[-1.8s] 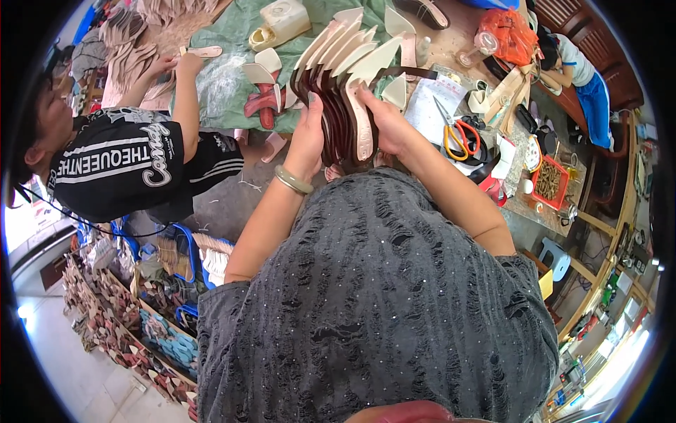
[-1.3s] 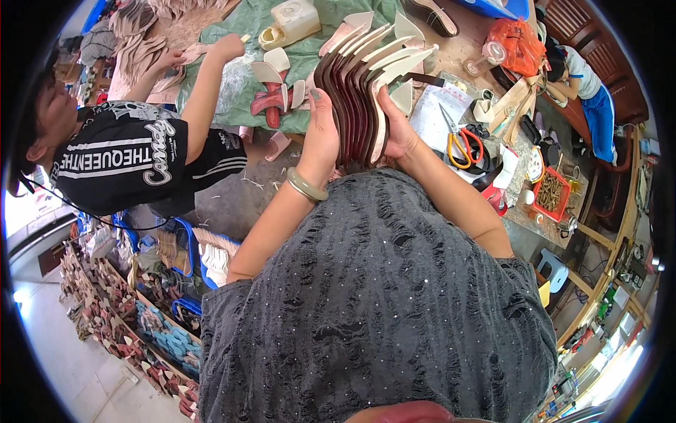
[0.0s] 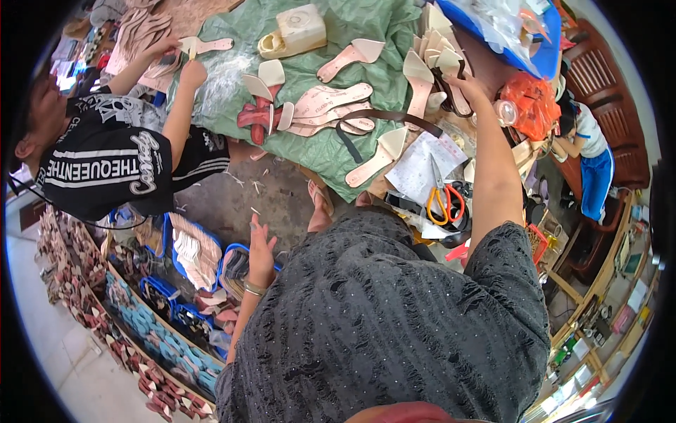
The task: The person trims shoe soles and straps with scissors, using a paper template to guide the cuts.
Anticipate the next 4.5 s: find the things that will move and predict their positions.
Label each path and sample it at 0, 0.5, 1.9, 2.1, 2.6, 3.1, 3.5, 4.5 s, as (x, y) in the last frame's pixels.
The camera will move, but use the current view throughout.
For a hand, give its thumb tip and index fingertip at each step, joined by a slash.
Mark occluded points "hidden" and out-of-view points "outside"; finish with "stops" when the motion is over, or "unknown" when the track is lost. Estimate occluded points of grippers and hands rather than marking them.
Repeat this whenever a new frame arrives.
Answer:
dark brown strap: (386, 114) (386, 114) (299, 157) (318, 164) (271, 167) (240, 174) (272, 191) (296, 191)
left hand: (253, 226)/(253, 216) (262, 220)/(263, 209) (289, 175)/(298, 164) (276, 191)/(283, 198) (178, 152)/(189, 155) (147, 183)/(152, 170) (191, 197)/(197, 180) (239, 221)/(246, 220)
right hand: (445, 78)/(449, 75) (451, 78)/(460, 74) (290, 150)/(289, 144) (357, 149)/(360, 143) (342, 199)/(342, 195) (347, 199)/(346, 195) (333, 190)/(337, 184) (398, 140)/(399, 123)

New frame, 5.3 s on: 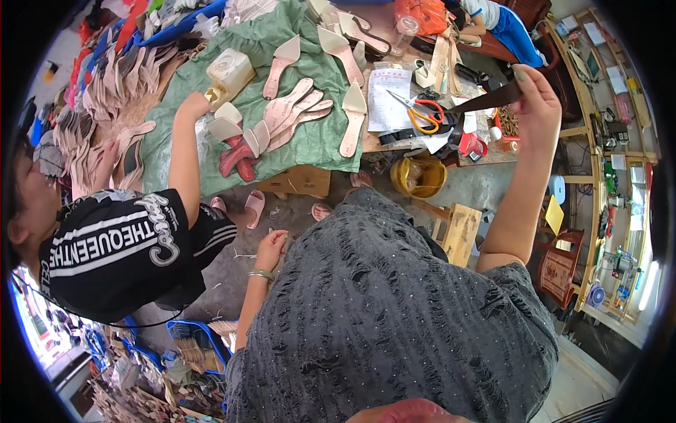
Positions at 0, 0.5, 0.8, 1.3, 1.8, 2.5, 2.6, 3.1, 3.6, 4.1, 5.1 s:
dark brown strap: (484, 102) (426, 97) (412, 109) (406, 104) stops
bunch of pink mules with cream toes: (287, 116) (287, 116) (287, 116) (287, 116) (287, 116) (287, 116) (287, 116) (291, 113) (339, 46) (309, 82) (261, 170)
pink mule with cream toe: hidden hidden hidden hidden hidden hidden hidden hidden (355, 44) (334, 64) (282, 151)
left hand: (284, 238)/(287, 234) (289, 231)/(291, 226) (302, 224)/(303, 220) (314, 221)/(315, 216) (310, 220)/(311, 214) (313, 194)/(307, 187) (312, 176)/(299, 165) (313, 176)/(290, 158) (307, 175)/(289, 160) (272, 98)/(296, 93) (272, 180)/(265, 171)
right hand: (517, 73)/(512, 63) (461, 65)/(456, 57) (414, 74)/(418, 66) (376, 75)/(375, 60) (357, 95)/(353, 93) (290, 129)/(273, 123) (286, 133)/(272, 127) (299, 113)/(279, 112) (352, 34)/(347, 28) (324, 54)/(314, 50) (295, 181)/(293, 150)

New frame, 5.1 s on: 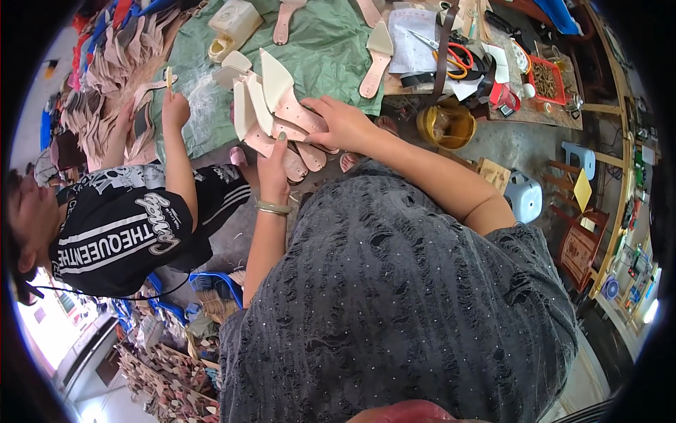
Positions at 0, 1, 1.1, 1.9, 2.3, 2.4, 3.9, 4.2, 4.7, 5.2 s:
bunch of pink mules with cream toes: (272, 125) (259, 126) (259, 128) (259, 123) (264, 137) (264, 137) (260, 112) (241, 117) (241, 120) (240, 131)
pink mule with cream toe: (293, 106) (333, 50) (331, 51) (320, 43) stops
pink mule with cream toe: hidden (278, 114) (277, 114) (272, 111) (283, 117) (299, 104) (311, 53) stops
pink mule with cream toe: hidden hidden hidden hidden (286, 145) (278, 136) (286, 99) (303, 75) (300, 87) (298, 91)
pink mule with cream toe: hidden hidden hidden hidden hidden hidden (258, 109) (275, 87) (268, 100) (264, 110)
left hand: (284, 137)/(276, 125) (271, 134)/(272, 121) (273, 135)/(273, 121) (293, 145)/(283, 126) (283, 162)/(275, 142) (281, 164)/(276, 144) (246, 125)/(271, 107) (267, 123)/(256, 108) (278, 130)/(258, 113) (265, 140)/(263, 124)
right hand: (310, 138)/(307, 102) (324, 78)/(333, 62) (325, 81)/(332, 64) (304, 139)/(294, 111) (324, 129)/(306, 113) (331, 106)/(309, 97) (293, 116)/(290, 99) (308, 100)/(308, 83) (309, 112)/(312, 91) (314, 110)/(312, 96)

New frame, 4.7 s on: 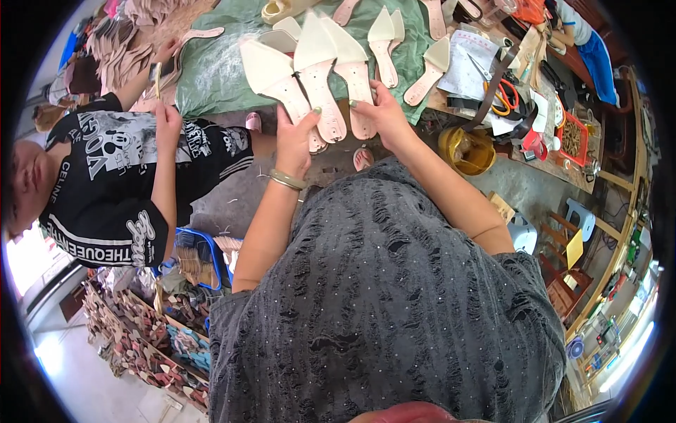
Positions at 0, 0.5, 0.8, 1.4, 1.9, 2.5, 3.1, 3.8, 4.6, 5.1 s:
bunch of pink mules with cream toes: (283, 91) (278, 102) (264, 95) (271, 133) (284, 116) (293, 100) (301, 87) (303, 91) (271, 107) (271, 104)
pink mule with cream toe: (354, 76) (351, 79) (363, 82) (418, 98) (421, 72) stops
pink mule with cream toe: (317, 78) (309, 87) (270, 85) (293, 123) (317, 108) (332, 96) (388, 68) (379, 77) (335, 88) (343, 81)
left hand: (319, 113)/(301, 89) (302, 119)/(303, 101) (266, 125)/(282, 102) (291, 155)/(286, 135) (312, 145)/(300, 120) (283, 119)/(306, 102) (292, 106)/(320, 91) (289, 109)/(321, 94) (266, 127)/(306, 116) (265, 124)/(298, 104)
right hand: (354, 104)/(361, 83) (360, 103)/(359, 87) (368, 105)/(365, 90) (405, 123)/(408, 110) (418, 95)/(422, 83) (349, 137)/(340, 124) (401, 111)/(392, 94) (383, 134)/(378, 103) (356, 155)/(344, 125) (359, 146)/(349, 115)

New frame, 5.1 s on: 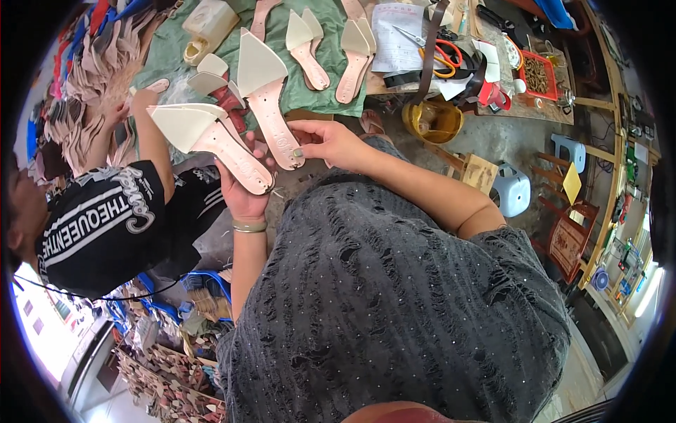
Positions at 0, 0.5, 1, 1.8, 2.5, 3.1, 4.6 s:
bunch of pink mules with cream toes: (213, 142) (227, 115) (234, 110) (230, 129) (236, 137) (243, 123) (243, 117)
pink mule with cream toe: (267, 99) (282, 95) (286, 98) (281, 115) (290, 126) (289, 116) (289, 109)
left hand: (213, 161)/(237, 133) (225, 137)/(252, 111) (230, 133)/(258, 108) (225, 153)/(251, 128) (232, 162)/(259, 138) (238, 147)/(268, 123) (245, 135)/(266, 110)
right hand: (300, 154)/(284, 128) (318, 146)/(301, 121) (322, 145)/(304, 122) (310, 164)/(298, 135) (320, 176)/(305, 146) (326, 163)/(309, 132) (350, 43)/(350, 33)

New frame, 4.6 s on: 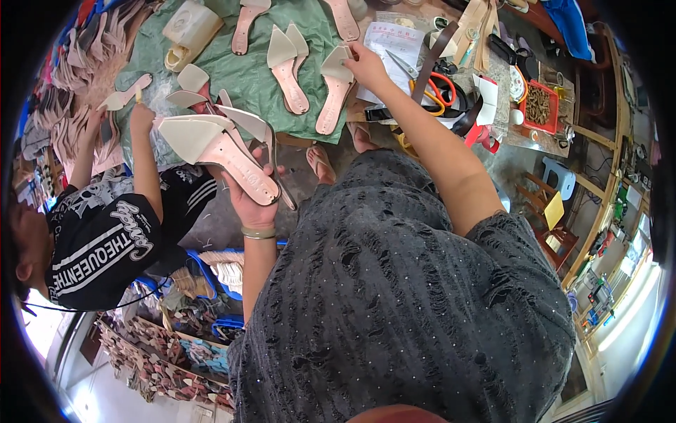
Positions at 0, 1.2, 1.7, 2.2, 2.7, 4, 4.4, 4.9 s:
bunch of pink mules with cream toes: (220, 153) (244, 120) (248, 130) (243, 142) (234, 123) (243, 103) (251, 86) (235, 98)
pink mule with cream toe: (264, 146) (295, 117) (299, 126) (293, 141) (277, 122) (301, 78) (305, 83) (289, 107)
orange-handled scissors: (425, 87) (438, 91) (435, 90) (440, 85) stops
left hand: (221, 174)/(242, 145) (243, 145)/(268, 119) (248, 153)/(274, 126) (241, 166)/(268, 138) (235, 147)/(263, 126) (237, 126)/(263, 103) (246, 107)/(275, 86) (235, 121)/(257, 96)
right hand: (341, 62)/(344, 48) (439, 105)/(440, 95) (441, 102)/(444, 95) (420, 98)/(421, 90) (304, 168)/(299, 156) (331, 122)/(319, 108) (334, 133)/(321, 116) (325, 154)/(309, 137)

